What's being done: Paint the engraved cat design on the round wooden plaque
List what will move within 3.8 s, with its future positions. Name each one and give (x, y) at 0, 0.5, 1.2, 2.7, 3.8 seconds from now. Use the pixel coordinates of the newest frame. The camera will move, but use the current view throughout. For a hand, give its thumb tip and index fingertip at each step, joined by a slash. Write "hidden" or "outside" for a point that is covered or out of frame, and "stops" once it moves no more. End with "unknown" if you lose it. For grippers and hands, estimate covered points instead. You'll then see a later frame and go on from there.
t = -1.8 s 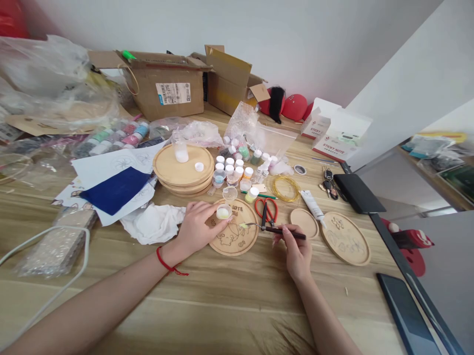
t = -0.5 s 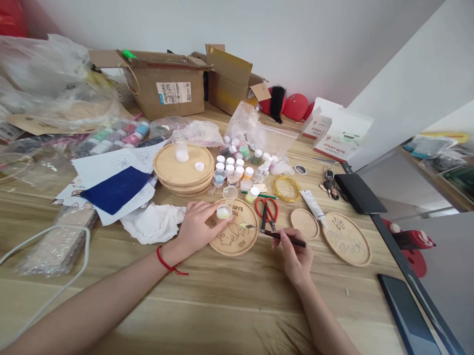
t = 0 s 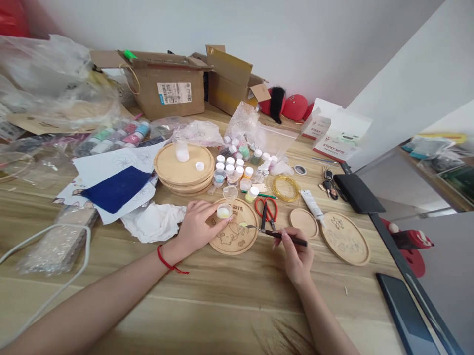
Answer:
black-handled palette knife: (278, 235) (278, 237) (277, 236) (288, 233) (266, 238)
small clear cup of pale yellow paint: (224, 212) (223, 211) (223, 212) (225, 214) (232, 226)
left hand: (229, 218)/(226, 208) (230, 218)/(226, 207) (230, 218)/(225, 207) (230, 220)/(228, 210) (235, 231)/(236, 219)
right hand: (283, 234)/(279, 235) (285, 235)/(280, 238) (285, 235)/(280, 239) (295, 232)/(287, 229) (271, 236)/(262, 236)

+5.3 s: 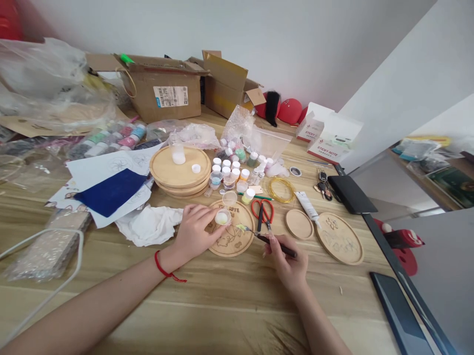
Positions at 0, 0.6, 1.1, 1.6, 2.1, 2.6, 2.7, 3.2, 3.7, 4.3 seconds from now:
black-handled palette knife: (270, 242) (261, 257) (261, 259) (259, 259) (260, 259) (261, 259) (261, 259) (261, 258) (283, 240) (279, 229)
red-handled pliers: (264, 214) (264, 214) (264, 214) (264, 214) (264, 214) (264, 214) (264, 214) (264, 214) (264, 214) (269, 204)
short black stick tool: (260, 218) (260, 218) (260, 218) (260, 218) (260, 218) (260, 218) (260, 218) (260, 218) (260, 218) (269, 209)
right hand: (271, 240)/(265, 242) (260, 259)/(250, 253) (259, 261)/(249, 254) (255, 264)/(245, 256) (254, 265)/(251, 271) (255, 264)/(254, 271) (255, 264)/(254, 272) (256, 263)/(255, 272) (272, 242)/(269, 235) (273, 229)/(269, 221)

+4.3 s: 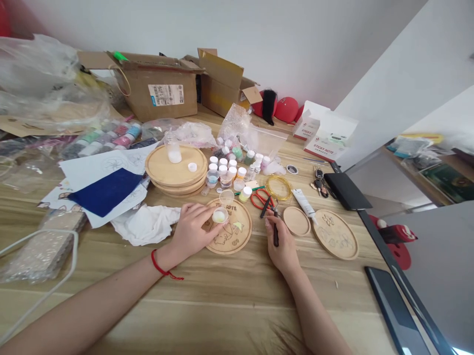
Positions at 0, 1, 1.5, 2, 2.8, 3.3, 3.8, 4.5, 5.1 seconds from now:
black-handled palette knife: (276, 227) (272, 233) stops
right hand: (269, 227)/(266, 219) (266, 229)/(261, 231) (264, 229)/(262, 231) (265, 228)/(263, 231) (267, 228)/(264, 231) (267, 229)/(264, 233) (264, 229)/(261, 233) stops

